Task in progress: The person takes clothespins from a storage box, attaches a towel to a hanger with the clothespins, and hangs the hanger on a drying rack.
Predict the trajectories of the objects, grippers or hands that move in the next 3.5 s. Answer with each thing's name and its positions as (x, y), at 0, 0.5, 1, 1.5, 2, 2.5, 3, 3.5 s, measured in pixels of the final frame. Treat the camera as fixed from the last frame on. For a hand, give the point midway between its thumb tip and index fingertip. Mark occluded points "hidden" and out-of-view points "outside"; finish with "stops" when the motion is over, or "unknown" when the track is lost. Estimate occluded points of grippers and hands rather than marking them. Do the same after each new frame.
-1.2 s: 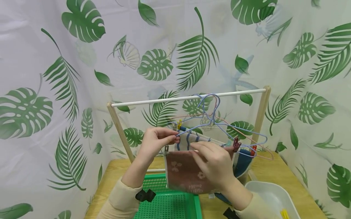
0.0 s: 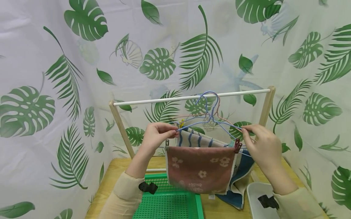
blue hanger with clipped pink floral towel: (201, 158) (202, 155) (199, 152) (191, 145) (189, 144) (190, 150) (190, 152) (188, 156)
left hand: (182, 128) (182, 122) (180, 118) (176, 113) (176, 113) (175, 120) (174, 120) (172, 123)
right hand: (243, 127) (241, 125) (236, 122) (225, 122) (222, 124) (218, 130) (218, 132) (216, 136)

